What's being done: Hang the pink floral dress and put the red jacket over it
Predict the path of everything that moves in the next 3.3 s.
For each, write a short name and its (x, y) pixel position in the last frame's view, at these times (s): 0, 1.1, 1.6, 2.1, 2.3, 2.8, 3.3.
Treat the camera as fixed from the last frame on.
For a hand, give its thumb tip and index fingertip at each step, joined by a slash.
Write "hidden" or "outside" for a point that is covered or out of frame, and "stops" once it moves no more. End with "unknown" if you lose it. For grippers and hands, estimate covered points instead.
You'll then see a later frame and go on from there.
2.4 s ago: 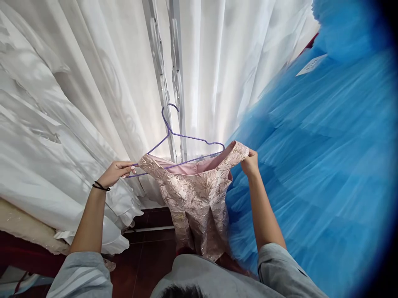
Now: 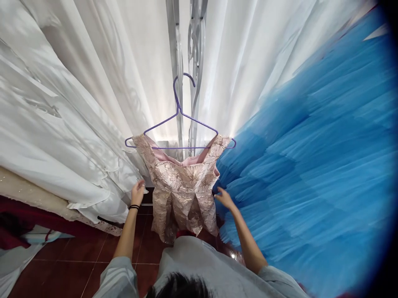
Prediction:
red jacket: hidden hidden hidden (180, 226) (176, 208) (174, 217) (209, 201)
left hand: (144, 184)/(145, 180) (134, 175)/(130, 169) unknown
right hand: (214, 192)/(215, 187) (224, 177)/(229, 170) unknown

